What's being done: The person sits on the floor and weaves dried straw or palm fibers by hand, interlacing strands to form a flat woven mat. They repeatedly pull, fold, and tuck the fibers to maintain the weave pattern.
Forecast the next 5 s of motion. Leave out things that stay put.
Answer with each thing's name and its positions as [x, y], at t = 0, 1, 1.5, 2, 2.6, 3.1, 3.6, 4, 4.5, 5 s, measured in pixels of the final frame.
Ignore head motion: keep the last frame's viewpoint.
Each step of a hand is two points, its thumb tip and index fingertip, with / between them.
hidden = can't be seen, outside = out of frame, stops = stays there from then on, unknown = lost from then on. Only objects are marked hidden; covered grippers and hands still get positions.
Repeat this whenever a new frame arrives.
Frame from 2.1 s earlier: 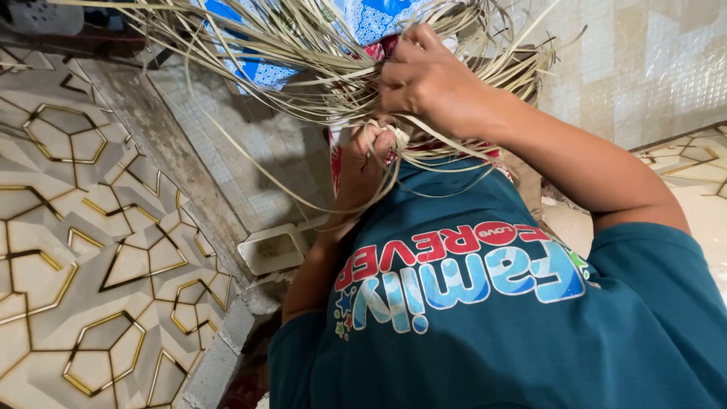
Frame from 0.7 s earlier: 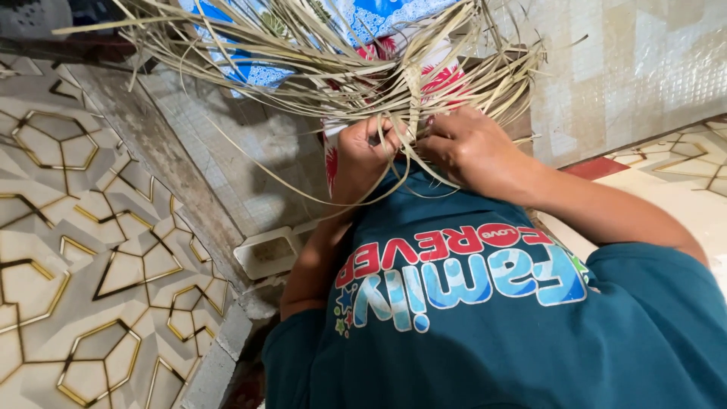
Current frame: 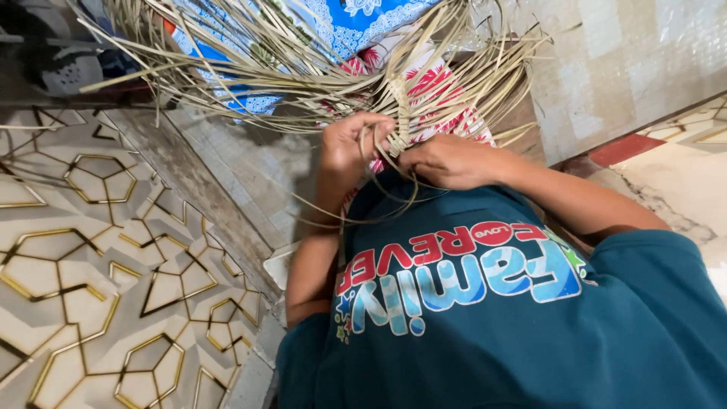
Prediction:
woven palm fiber strip with long loose strands: [400, 111] [389, 109] [381, 97] [374, 96] [370, 95] [387, 91] [390, 96] [385, 93] [387, 93] [390, 97]
left hand: [388, 125]/[390, 121] [382, 142]/[373, 143] [387, 133]/[375, 150] [370, 137]/[365, 135] [375, 134]/[366, 136] [377, 119]/[377, 126] [375, 164]/[373, 164] [365, 128]/[365, 127] [377, 133]/[382, 132] [385, 138]/[388, 137]
right hand: [415, 171]/[403, 179] [420, 174]/[412, 180] [608, 172]/[593, 171] [409, 136]/[395, 131] [366, 141]/[372, 131] [317, 211]/[335, 215] [404, 104]/[407, 108] [395, 129]/[413, 148] [385, 134]/[398, 155] [395, 140]/[403, 159]

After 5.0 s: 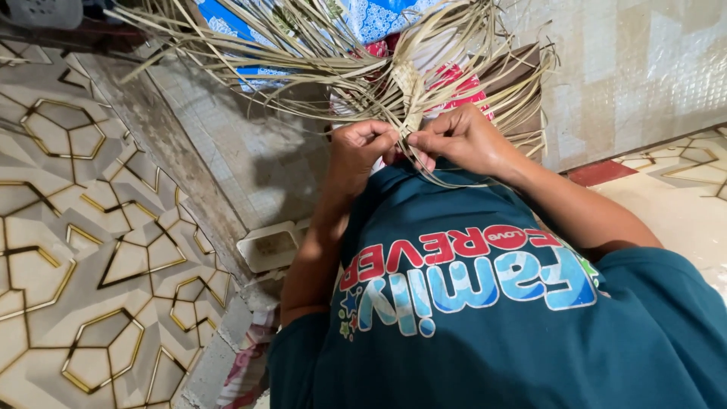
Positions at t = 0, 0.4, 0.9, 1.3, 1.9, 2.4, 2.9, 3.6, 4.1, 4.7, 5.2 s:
woven palm fiber strip with long loose strands: [410, 93] [404, 90] [401, 104] [404, 105] [403, 106] [398, 105] [403, 97] [394, 107] [391, 98] [398, 98] [404, 103]
left hand: [397, 135]/[401, 134] [391, 134]/[395, 137] [393, 131]/[396, 135] [396, 130]/[396, 135] [396, 131]/[394, 131] [393, 136]/[397, 140] [380, 128]/[389, 126] [383, 136]/[386, 137] [374, 136]/[381, 142] [384, 137]/[389, 150] [387, 135]/[382, 155]
right hand: [410, 139]/[415, 160] [413, 145]/[400, 122] [392, 111]/[389, 110] [395, 117]/[395, 117] [395, 127]/[393, 125] [391, 126]/[391, 128] [389, 137]/[384, 130] [376, 122]/[392, 116] [389, 148]/[403, 140] [386, 121]/[394, 121] [413, 161]/[425, 157]

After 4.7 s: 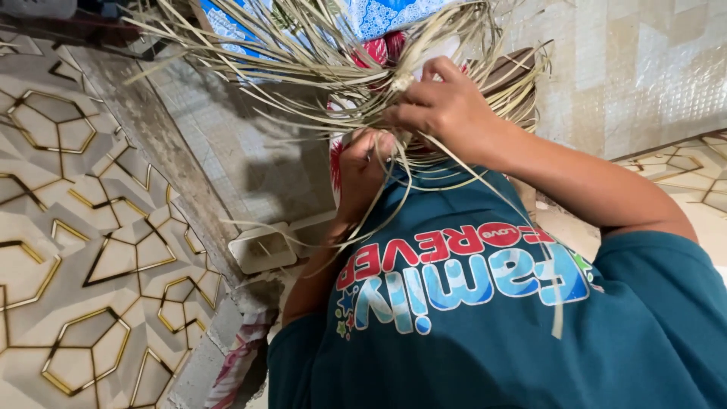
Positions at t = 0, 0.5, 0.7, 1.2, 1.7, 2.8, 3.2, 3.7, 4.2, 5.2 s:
woven palm fiber strip with long loose strands: [401, 97] [406, 102] [408, 103] [406, 99] [418, 111] [419, 104] [408, 107] [434, 75] [406, 88] [419, 100]
left hand: [386, 136]/[391, 149] [389, 134]/[383, 154] [391, 129]/[387, 149] [393, 122]/[388, 110] [382, 103]/[380, 100] [394, 127]/[392, 135] [394, 133]/[393, 141] [423, 118]/[406, 145] [400, 134]/[390, 128] [390, 122]/[400, 136]
right hand: [389, 120]/[396, 120] [415, 159]/[427, 156] [410, 170]/[410, 159] [413, 163]/[392, 164] [420, 170]/[439, 186] [418, 180]/[442, 185] [504, 191]/[511, 192] [590, 154]/[593, 150] [400, 128]/[390, 121] [330, 315]/[330, 311]

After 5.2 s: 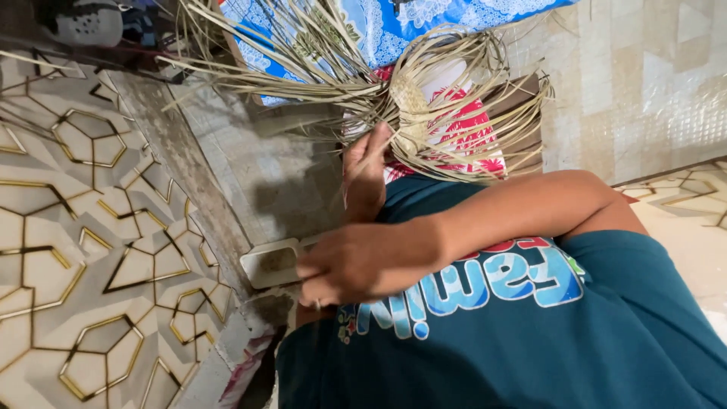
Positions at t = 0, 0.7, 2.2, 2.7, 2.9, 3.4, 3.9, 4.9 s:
woven palm fiber strip with long loose strands: [409, 111] [409, 108] [404, 111] [396, 110] [398, 111] [399, 115] [395, 116] [386, 114]
left hand: [387, 133]/[396, 147] [380, 143]/[382, 137] [392, 152]/[396, 154] [391, 153]/[396, 152] [393, 151]/[397, 152] [391, 150]/[396, 154] [390, 150]/[400, 149] [379, 149]/[382, 149]
right hand: [322, 298]/[322, 296] [414, 146]/[428, 161] [427, 139]/[414, 120] [392, 151]/[391, 139] [395, 144]/[399, 133] [399, 147]/[398, 145] [390, 151]/[393, 142] [358, 133]/[363, 126]

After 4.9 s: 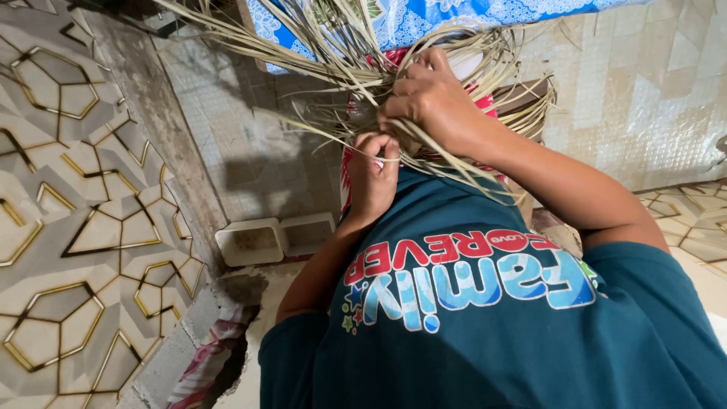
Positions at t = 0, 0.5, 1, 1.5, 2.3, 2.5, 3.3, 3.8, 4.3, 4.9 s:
woven palm fiber strip with long loose strands: [409, 108] [418, 101] [418, 102] [420, 105] [438, 117] [432, 120] [434, 111] [435, 101] [427, 102] [423, 110]
left hand: [392, 142]/[394, 143] [393, 142]/[394, 139] [399, 138]/[398, 144] [404, 142]/[400, 157] [432, 136]/[423, 121] [410, 123]/[414, 117] [362, 130]/[369, 145] [413, 128]/[409, 119] [416, 143]/[408, 132] [390, 162]/[376, 161]
right hand: [377, 124]/[383, 117] [410, 143]/[412, 143] [405, 137]/[412, 137] [418, 137]/[432, 135] [424, 189]/[420, 175] [429, 189]/[436, 191] [617, 140]/[690, 119] [431, 136]/[432, 129] [423, 132]/[414, 123] [420, 146]/[428, 148]

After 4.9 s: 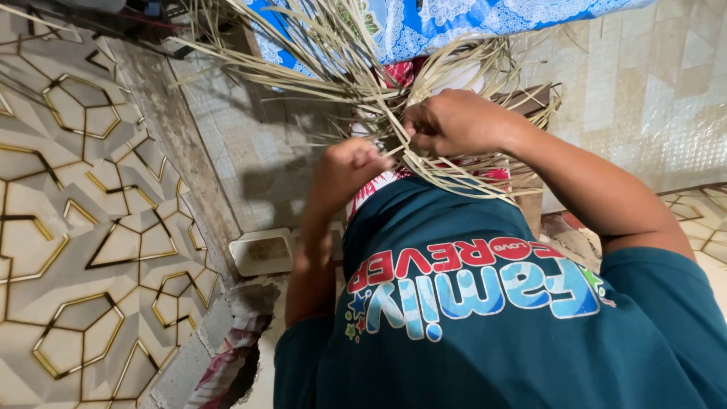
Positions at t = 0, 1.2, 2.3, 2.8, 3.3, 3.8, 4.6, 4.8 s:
woven palm fiber strip with long loose strands: [418, 114] [411, 115] [417, 113] [430, 107] [429, 114] [427, 107] [421, 99] [420, 99]
left hand: [389, 166]/[376, 165] [390, 133]/[394, 139] [404, 137]/[404, 140] [401, 141]/[392, 130] [395, 169]/[386, 175] [405, 144]/[396, 145] [394, 141]/[395, 137] [389, 141]/[393, 139]
right hand: [418, 149]/[427, 151] [419, 150]/[425, 147] [405, 133]/[409, 130] [370, 177]/[355, 189] [451, 132]/[459, 143] [419, 154]/[427, 168] [409, 160]/[407, 162] [421, 155]/[418, 167]

